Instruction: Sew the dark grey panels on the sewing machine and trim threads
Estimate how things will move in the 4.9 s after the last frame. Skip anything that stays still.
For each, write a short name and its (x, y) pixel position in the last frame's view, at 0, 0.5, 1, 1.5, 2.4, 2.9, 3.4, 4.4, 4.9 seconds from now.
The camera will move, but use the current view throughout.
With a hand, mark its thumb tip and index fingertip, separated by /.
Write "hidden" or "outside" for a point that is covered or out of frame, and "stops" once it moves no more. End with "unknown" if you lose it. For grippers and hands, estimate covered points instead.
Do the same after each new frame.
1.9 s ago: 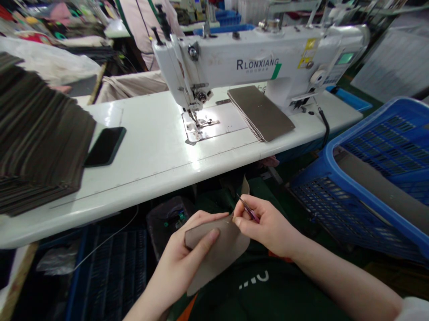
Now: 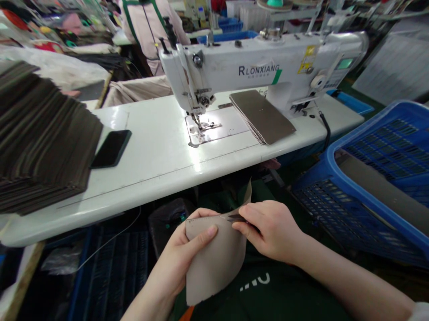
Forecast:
dark grey panel with beige back: (223, 250) (227, 250) (224, 251) (224, 254) (228, 249) (227, 245) (105, 143) (150, 157) (138, 153)
pink-handled thread snips: (237, 217) (244, 220) (246, 219) (238, 220) (264, 202) (269, 188) (258, 203) (271, 146) (277, 137)
left hand: (219, 226)/(217, 219) (222, 232)/(220, 231) (222, 227)/(220, 225) (226, 229)/(223, 228) (225, 226)/(222, 224) (218, 223)/(215, 222) (151, 185)/(152, 167) (183, 182)/(179, 163) (162, 172)/(162, 164)
right hand: (237, 228)/(244, 226) (230, 227)/(234, 222) (234, 232)/(239, 220) (234, 229)/(243, 226) (245, 211)/(245, 201) (255, 189)/(260, 197) (245, 201)/(240, 199) (261, 148)/(264, 127) (277, 138)/(269, 130)

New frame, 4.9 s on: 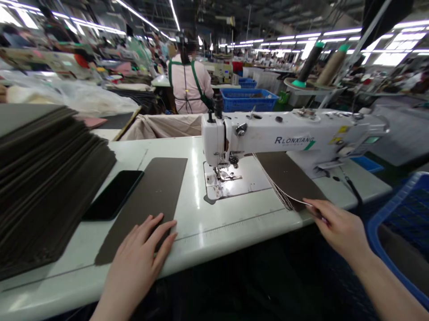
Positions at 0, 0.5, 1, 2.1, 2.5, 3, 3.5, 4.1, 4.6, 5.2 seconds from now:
dark grey panel with beige back: (149, 205) (143, 199) stops
dark grey panel with beige back: (288, 175) (251, 245) (208, 241) (194, 241) (192, 230) (205, 224) (205, 224) (205, 225) (205, 224) (201, 211)
pink-handled thread snips: (319, 214) (266, 202) (225, 192) (227, 193) stops
left hand: (173, 239)/(173, 224) (241, 252)/(248, 224) (200, 235)/(203, 214) (194, 221)/(198, 200) (198, 206)/(203, 190) (216, 208)/(216, 185) (216, 210)/(216, 186) (216, 208)/(216, 187) (214, 204)/(216, 187) (213, 202)/(215, 187)
right hand: (319, 214)/(307, 202) outside (225, 193)/(216, 184) (234, 195)/(223, 185) (230, 196)/(217, 186) stops

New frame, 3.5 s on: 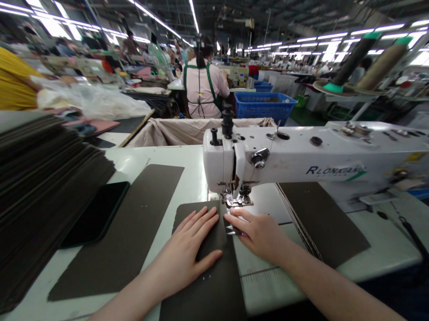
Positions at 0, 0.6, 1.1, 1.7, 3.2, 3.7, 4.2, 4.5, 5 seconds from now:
dark grey panel with beige back: (202, 273) (203, 274) (202, 272) (200, 250) (198, 189) (197, 179) stops
pink-handled thread snips: (235, 230) (235, 230) (235, 229) (236, 229) (236, 230) (236, 229) (251, 213) (253, 209) hidden
left hand: (219, 253)/(221, 217) (219, 250)/(222, 218) (217, 243)/(222, 217) (216, 240)/(221, 217) (215, 237)/(219, 215) (214, 233)/(219, 210) (214, 233)/(218, 206) (215, 232)/(217, 206) (217, 229)/(220, 202)
right hand: (238, 232)/(225, 216) (239, 232)/(226, 216) (238, 232)/(226, 216) (239, 231)/(226, 216) (241, 232)/(226, 216) (241, 232)/(226, 216) (243, 213)/(244, 211) (257, 202)/(252, 190) (254, 196)/(248, 198)

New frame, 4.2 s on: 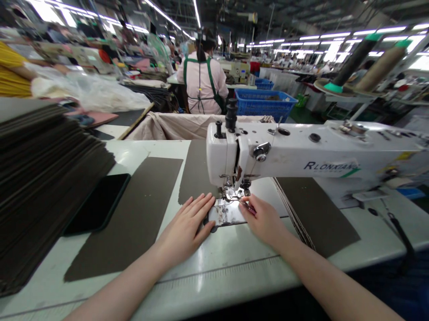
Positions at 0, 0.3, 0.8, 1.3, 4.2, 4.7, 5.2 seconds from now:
dark grey panel with beige back: (197, 171) (197, 171) (196, 170) (197, 170) (193, 163) stops
left hand: (214, 224)/(218, 200) (215, 224)/(217, 199) (217, 221)/(219, 196) (217, 219)/(221, 195) (212, 203)/(216, 185) (205, 191)/(211, 179) (202, 191)/(202, 186)
right hand: (242, 207)/(243, 205) (256, 196)/(251, 185) (253, 190)/(247, 193) (250, 182)/(247, 190) unknown

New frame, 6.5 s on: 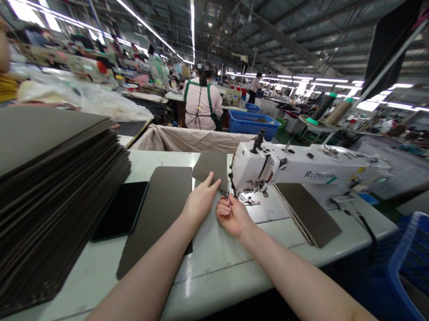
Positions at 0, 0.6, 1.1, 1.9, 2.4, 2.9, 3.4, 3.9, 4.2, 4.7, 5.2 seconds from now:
dark grey panel with beige back: (211, 168) (211, 168) (185, 181) outside (229, 266) (228, 266) (229, 271) (229, 271) (229, 271) (229, 271) (235, 272)
pink-handled thread snips: (227, 200) (230, 209) (302, 277) (361, 275) (368, 258) (323, 291) (301, 303) (305, 306) (305, 302) (324, 304) (310, 299)
left hand: (214, 190)/(220, 181) (213, 188)/(218, 180) (177, 170)/(172, 166) (154, 238)/(152, 238) unknown
right hand: (229, 195)/(227, 198) (231, 205)/(229, 213) (282, 281)/(266, 260) (369, 316)/(339, 293) (352, 268)/(338, 257) (324, 299)/(321, 305) (303, 315)/(308, 319) (310, 319)/outside (306, 314)/(309, 317) (316, 309)/(313, 296) (310, 300)/(294, 285)

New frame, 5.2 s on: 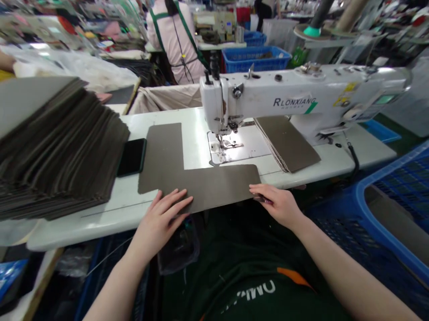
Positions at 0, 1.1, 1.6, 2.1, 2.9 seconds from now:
dark grey panel with beige back: (163, 155) (163, 155) (163, 155) (163, 155) (190, 158)
dark grey panel with beige back: (209, 188) hidden outside outside outside
pink-handled thread snips: (260, 198) (286, 176) (265, 177) (259, 139) (245, 131)
right hand: (260, 199)/(250, 192) (277, 186)/(270, 181) (256, 178)/(251, 180) (248, 141)/(245, 145) (236, 129)/(231, 139)

